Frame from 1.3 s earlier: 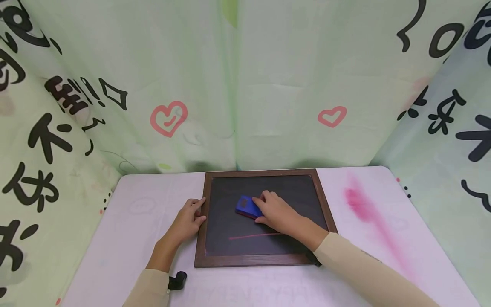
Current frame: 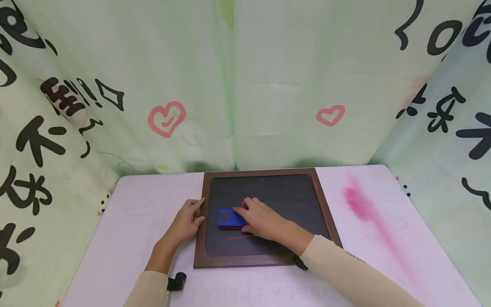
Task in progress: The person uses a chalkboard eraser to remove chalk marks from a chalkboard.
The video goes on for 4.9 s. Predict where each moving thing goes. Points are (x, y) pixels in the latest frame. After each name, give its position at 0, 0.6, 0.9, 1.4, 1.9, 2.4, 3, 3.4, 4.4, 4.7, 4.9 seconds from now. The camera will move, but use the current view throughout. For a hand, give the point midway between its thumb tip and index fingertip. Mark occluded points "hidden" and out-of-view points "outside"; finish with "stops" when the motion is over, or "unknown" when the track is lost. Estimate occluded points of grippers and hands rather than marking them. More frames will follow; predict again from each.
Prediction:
blue chalkboard eraser: (233, 219) (266, 216) (285, 215) (300, 216) (299, 220) (291, 222) (264, 224) (240, 227) (222, 241) (239, 240) (252, 237)
right hand: (244, 218) (275, 215) (293, 214) (310, 216) (310, 220) (301, 223) (275, 225) (250, 227) (235, 238) (250, 236) (263, 234)

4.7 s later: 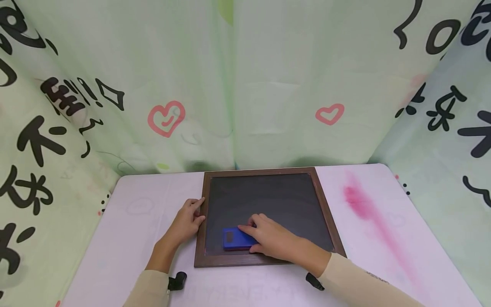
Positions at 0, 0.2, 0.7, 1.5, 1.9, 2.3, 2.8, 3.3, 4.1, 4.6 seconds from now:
blue chalkboard eraser: (239, 239) (253, 236) (287, 225) (292, 218) (264, 217) (235, 227) (218, 234) (229, 234) (301, 223) (305, 222)
right hand: (250, 235) (263, 233) (297, 224) (301, 219) (274, 218) (246, 226) (230, 232) (241, 231) (309, 220) (314, 220)

